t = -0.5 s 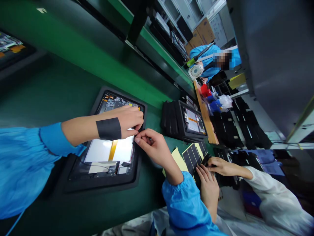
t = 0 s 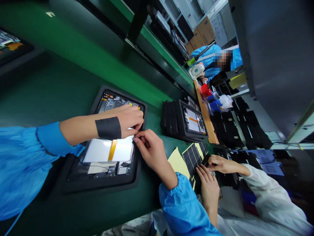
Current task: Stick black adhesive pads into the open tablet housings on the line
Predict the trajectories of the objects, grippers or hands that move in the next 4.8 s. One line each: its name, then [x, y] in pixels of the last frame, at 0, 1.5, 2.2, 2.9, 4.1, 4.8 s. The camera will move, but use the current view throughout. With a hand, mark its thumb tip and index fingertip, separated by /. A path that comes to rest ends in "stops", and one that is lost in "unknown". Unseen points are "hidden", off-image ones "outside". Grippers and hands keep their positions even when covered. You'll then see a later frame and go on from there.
left hand: [137, 130]/[134, 131] [130, 134]/[132, 130] [134, 130]/[134, 129] [114, 174]/[120, 166] [100, 96]/[106, 94] unknown
right hand: [135, 138]/[134, 141] [144, 139]/[137, 137] [123, 158]/[129, 146] [126, 180]/[125, 162] unknown

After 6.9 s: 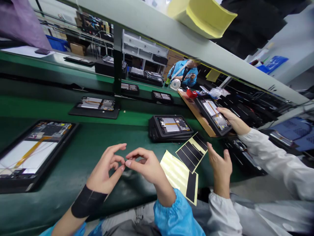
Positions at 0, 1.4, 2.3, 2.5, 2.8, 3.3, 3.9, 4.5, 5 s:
open tablet on flat black foam mat: [96, 105] [106, 103] [107, 163] [119, 159] stops
small black adhesive pad: hidden hidden hidden hidden [144, 153] [136, 164] [128, 167] [122, 166] [129, 161]
left hand: [123, 161]/[125, 146] [90, 99]/[87, 104] [100, 155]/[97, 158] [104, 163]/[103, 166] [98, 192]/[97, 184] [120, 187]/[123, 195] [112, 190]/[119, 183] [111, 189]/[117, 184] [113, 187]/[116, 180]
right hand: [124, 163]/[125, 159] [124, 105]/[136, 100] [130, 161]/[145, 147] [130, 148]/[144, 136] [135, 168]/[144, 153] [128, 186]/[135, 163] [131, 181]/[126, 167] [125, 184]/[120, 167] [125, 182]/[126, 162]

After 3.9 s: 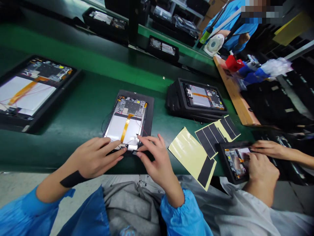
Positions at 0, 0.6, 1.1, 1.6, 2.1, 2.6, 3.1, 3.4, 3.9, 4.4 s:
small black adhesive pad: [138, 136] [132, 133] [140, 129] [141, 141] [137, 150] [135, 151] [135, 150] [131, 149] stops
left hand: [118, 154]/[126, 149] [117, 153]/[124, 150] [119, 152]/[123, 146] [125, 153]/[130, 148] [124, 153]/[131, 149] [125, 151]/[132, 150] [121, 152]/[129, 147] [123, 151]/[128, 150] [120, 154]/[129, 149] [120, 154]/[130, 147]
right hand: [140, 152]/[136, 135] [132, 152]/[129, 133] [133, 150]/[137, 129] [143, 159]/[139, 142] [144, 159]/[135, 152] [137, 163]/[135, 155] [137, 166]/[135, 153] [139, 164]/[132, 151] [129, 174]/[135, 154] [126, 173]/[134, 151]

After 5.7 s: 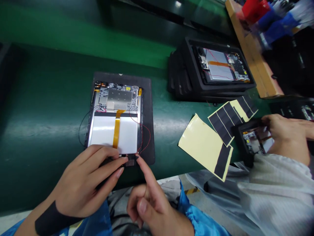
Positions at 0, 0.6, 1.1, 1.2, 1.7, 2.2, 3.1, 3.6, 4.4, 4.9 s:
left hand: [115, 166]/[128, 160] [114, 170]/[130, 160] [124, 161]/[128, 160] [125, 160]/[128, 161] [126, 162]/[137, 156] [145, 145]/[150, 144] [146, 139]/[143, 143] [147, 140]/[143, 143] [148, 140]/[143, 143] [146, 129]/[157, 123]
right hand: [137, 207]/[135, 158] [129, 208]/[137, 156] [136, 186]/[133, 156] [136, 185]/[133, 156] [136, 186]/[138, 154] [136, 176]/[143, 150] [141, 156]/[139, 154] [147, 154]/[143, 158] [137, 169]/[136, 151] [160, 148]/[151, 141]

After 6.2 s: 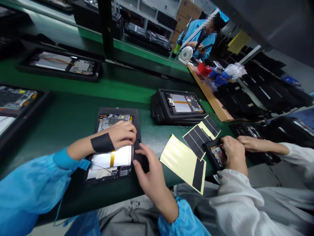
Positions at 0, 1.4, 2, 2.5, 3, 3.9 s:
left hand: [134, 140]/[131, 144] [130, 138]/[128, 143] [130, 132]/[133, 135] [119, 142]/[129, 151] [124, 139]/[127, 145] [124, 137]/[128, 145]
right hand: [138, 160]/[139, 145] [134, 164]/[137, 148] [126, 170]/[127, 148] [125, 172]/[125, 150] [133, 154]/[134, 153] [132, 143]/[134, 135]

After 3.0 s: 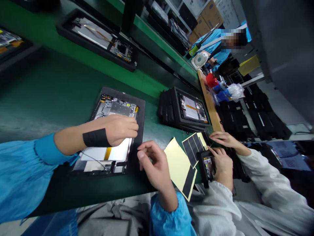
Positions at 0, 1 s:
right hand: [137, 153]/[137, 151] [135, 138]/[138, 130]

